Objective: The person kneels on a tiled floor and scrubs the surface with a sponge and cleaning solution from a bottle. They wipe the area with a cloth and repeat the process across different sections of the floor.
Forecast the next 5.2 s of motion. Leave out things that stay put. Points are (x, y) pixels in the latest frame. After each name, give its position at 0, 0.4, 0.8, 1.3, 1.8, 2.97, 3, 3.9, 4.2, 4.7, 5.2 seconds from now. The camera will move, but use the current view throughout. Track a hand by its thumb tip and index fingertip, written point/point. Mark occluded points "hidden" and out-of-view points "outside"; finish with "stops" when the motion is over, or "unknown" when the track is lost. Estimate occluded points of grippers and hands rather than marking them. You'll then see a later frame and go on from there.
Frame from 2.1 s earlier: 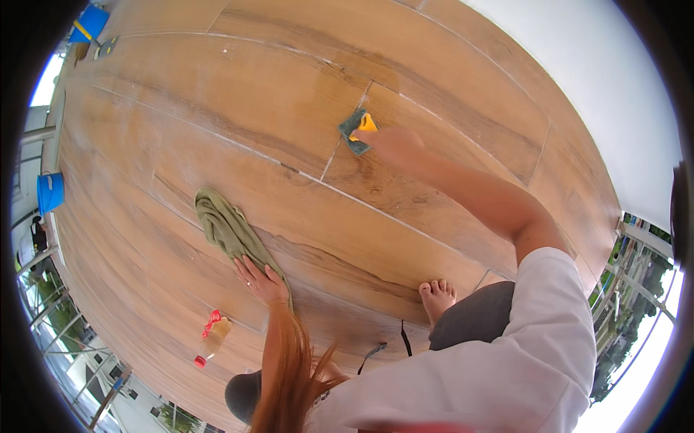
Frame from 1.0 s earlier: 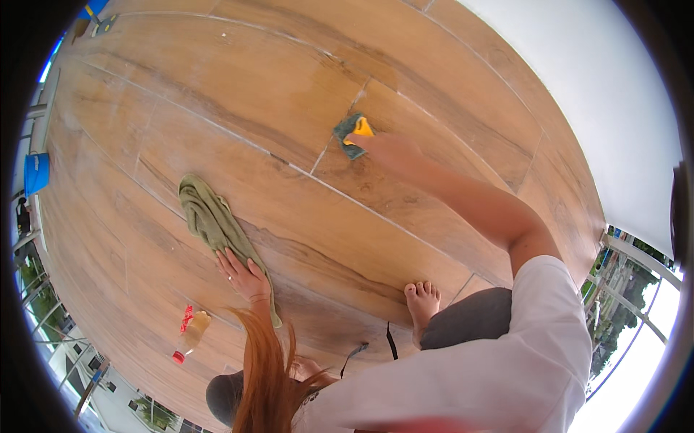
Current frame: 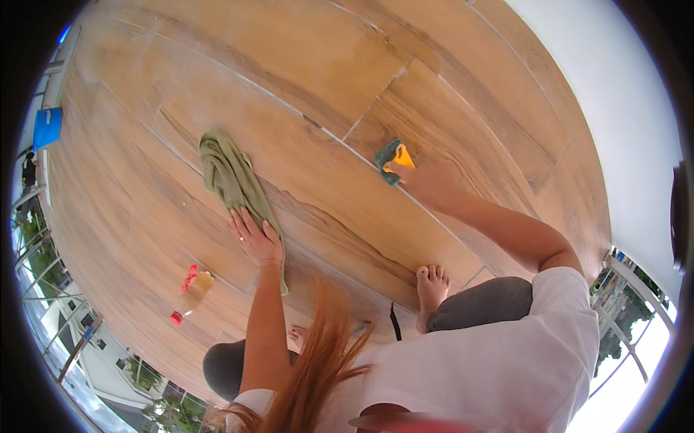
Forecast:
yellow-handled scrub brush: (403, 158) (397, 140) (382, 128) (371, 127) (413, 164) (454, 117) (444, 136) (442, 182) (469, 122) (451, 167) (461, 171)
dark green scouring pad: (389, 161) (383, 147) (367, 135) (358, 133) (398, 167) (439, 116) (431, 135) (428, 181) (454, 120) (436, 170) (446, 173)
right hand: (409, 173)/(393, 162) (404, 162)/(385, 150) (391, 152)/(371, 138) (386, 157)/(365, 145) (420, 184)/(402, 170) (437, 147)/(442, 131) (435, 160)/(440, 144) (445, 189)/(446, 182) (451, 158)/(450, 150) (457, 191)/(442, 174) (463, 193)/(448, 176)

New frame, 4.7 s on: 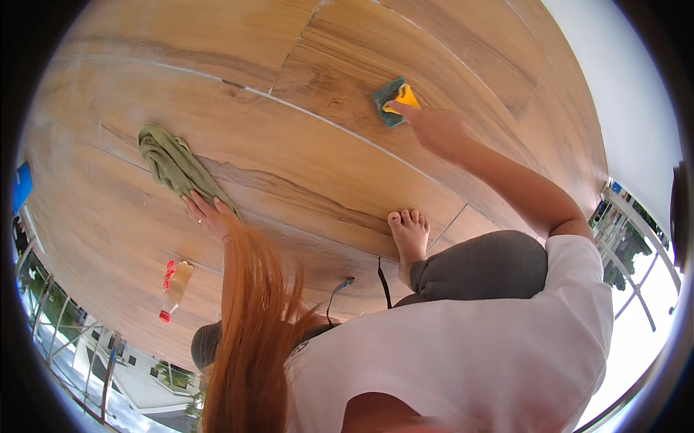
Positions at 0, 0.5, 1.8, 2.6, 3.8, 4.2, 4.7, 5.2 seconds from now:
yellow-handled scrub brush: (407, 97) (420, 100) (396, 115) (381, 45) outside (385, 9) (505, 106) (512, 113)
dark green scouring pad: (389, 103) (402, 105) (380, 121) (364, 51) (347, 0) (368, 15) (495, 102) (502, 106)
olive green cloth: (177, 166) (177, 166) (177, 166) (177, 166) (177, 166) (177, 166) (378, 142) (194, 17)
right hand: (418, 123)/(397, 106) (426, 124)/(406, 108) (408, 137)/(382, 123) (381, 74)/(361, 58) (362, 8)/(348, 0) (380, 24)/(364, 13) (494, 116)/(490, 98) (507, 123)/(508, 107)

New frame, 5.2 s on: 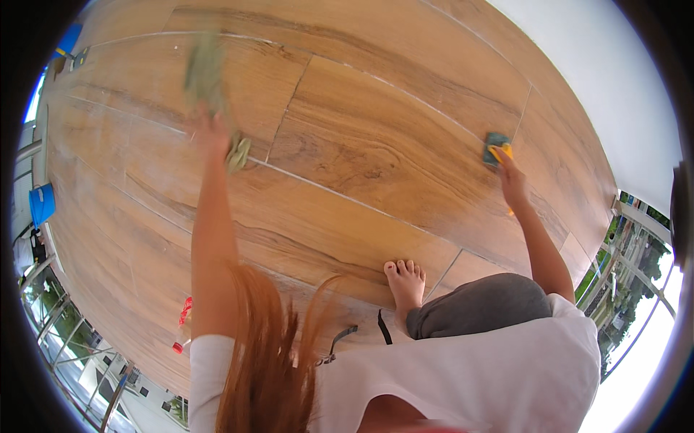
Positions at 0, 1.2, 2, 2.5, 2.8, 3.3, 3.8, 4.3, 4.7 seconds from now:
yellow-handled scrub brush: (504, 153) (464, 96) (451, 79) (525, 140) (522, 131) (303, 21) (328, 22) (315, 16) (441, 49)
dark green scouring pad: (494, 147) (450, 100) (437, 83) (490, 112) (514, 129) (294, 23) (317, 26) (307, 20) (432, 47)
olive green cloth: (209, 87) (222, 220) (223, 219) (480, 179) (305, 23) (206, 226) (206, 227) (205, 227) (358, 143)
left hand: (230, 112)/(210, 101) (228, 203)/(206, 197) (230, 200)/(207, 196) (459, 207)/(471, 183) (281, 62)/(268, 42) (207, 207)/(188, 211) unknown
right hand: (501, 163)/(500, 147) (466, 116)/(453, 104) (450, 96)/(438, 82) (518, 140)/(514, 127) (516, 135)/(512, 122) (313, 31)/(306, 26) (324, 31)/(314, 26) (322, 26)/(312, 20) (445, 56)/(436, 43)

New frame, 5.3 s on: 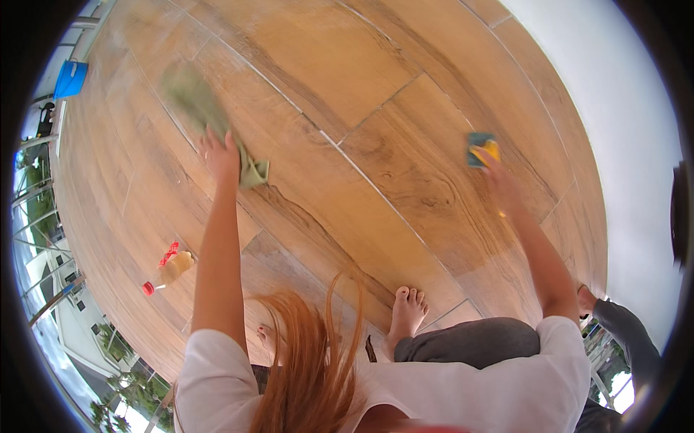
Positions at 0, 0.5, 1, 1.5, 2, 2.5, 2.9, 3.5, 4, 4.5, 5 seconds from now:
yellow-handled scrub brush: (490, 153) (394, 73) (399, 78) (395, 76) (374, 78) (375, 76) (365, 88) (360, 100) (349, 90) (381, 93) (530, 189)
dark green scouring pad: (478, 148) (383, 75) (386, 80) (383, 81) (361, 83) (362, 82) (353, 93) (347, 103) (336, 91) (370, 97) (524, 185)
olive green cloth: (206, 114) (214, 198) (214, 196) (216, 196) (214, 196) (214, 196) (214, 196) (213, 196) (216, 194) (238, 189) (406, 83)
left hand: (229, 134)/(206, 127) (233, 176)/(208, 179) stops
right hand: (483, 166)/(478, 146) (393, 88)/(385, 78) (398, 93)/(389, 81) (396, 91)/(386, 82) (379, 96)/(367, 85) (379, 96)/(367, 87) (373, 110)/(359, 97) (357, 115)/(348, 104) (351, 103)/(340, 93) (386, 109)/(374, 97) (530, 194)/(528, 179)

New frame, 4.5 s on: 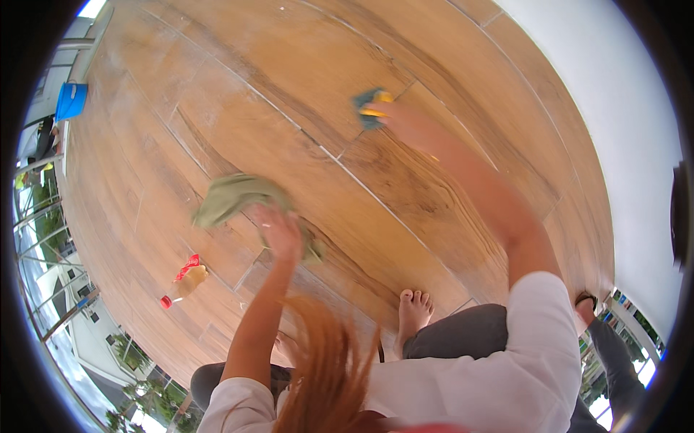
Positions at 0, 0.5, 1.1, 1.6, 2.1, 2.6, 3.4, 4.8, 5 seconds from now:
yellow-handled scrub brush: (378, 104) (531, 188) (421, 143) (294, 158) (273, 127) (291, 133) (282, 129) (316, 172) (309, 171)
dark green scouring pad: (368, 108) (525, 184) (407, 148) (284, 167) (264, 131) (282, 136) (274, 134) (300, 190) (294, 181)
olive green cloth: (247, 202) (401, 93) (300, 234) (244, 240) (232, 337) (233, 302) (237, 302) stops
left hand: (298, 215)/(277, 200) (353, 104)/(345, 82) (331, 229)/(312, 208) (271, 235)/(247, 217) (237, 329)/(236, 324) (252, 310)/(239, 297) (254, 312)/(243, 296) (252, 305)/(241, 290) (250, 306)/(241, 291)
right hand: (384, 119)/(372, 108) (531, 193)/(529, 178) (427, 156)/(414, 139) (305, 170)/(294, 163) (277, 139)/(275, 128) (286, 136)/(285, 126) (283, 136)/(280, 125) (311, 178)/(307, 170) (305, 177)/(306, 165)

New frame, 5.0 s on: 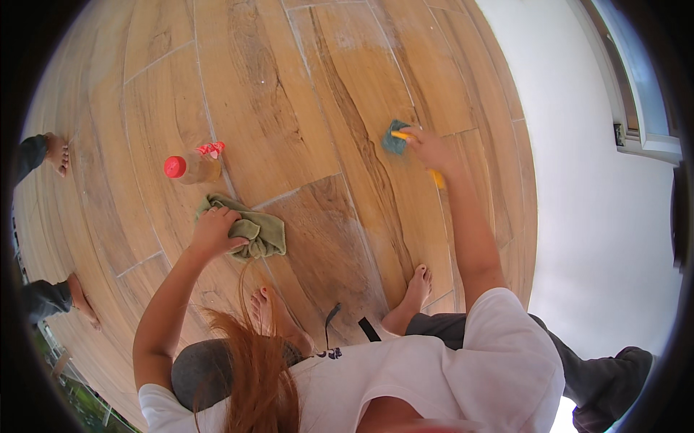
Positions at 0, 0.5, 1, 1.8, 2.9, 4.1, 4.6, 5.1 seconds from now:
yellow-handled scrub brush: (410, 139) (352, 173) (385, 99) (396, 105) (392, 89) (370, 133) (366, 97) (286, 65)
dark green scouring pad: (396, 137) (377, 143) (374, 100) (384, 108) (379, 88) (361, 133) (356, 95) (271, 67)
olive green cloth: (247, 227) (226, 221) (247, 227) (246, 227) (199, 226) stops
plastic bottle with red cap: (195, 168) (195, 168) (195, 168) (195, 168) (195, 168) (193, 171) (203, 163) (168, 183)
left hand: (244, 243)/(239, 220) (280, 243)/(288, 206) (249, 237)/(246, 213) (245, 243)/(241, 217) (222, 238)/(206, 218) (222, 181)/(183, 157) (236, 168)/(214, 149) (206, 194)/(197, 190)
right hand: (409, 140)/(404, 134) (359, 179)/(355, 159) (384, 107)/(381, 97) (393, 107)/(389, 100) (392, 91)/(390, 82) (372, 138)/(369, 123) (362, 103)/(362, 91) (284, 75)/(275, 64)

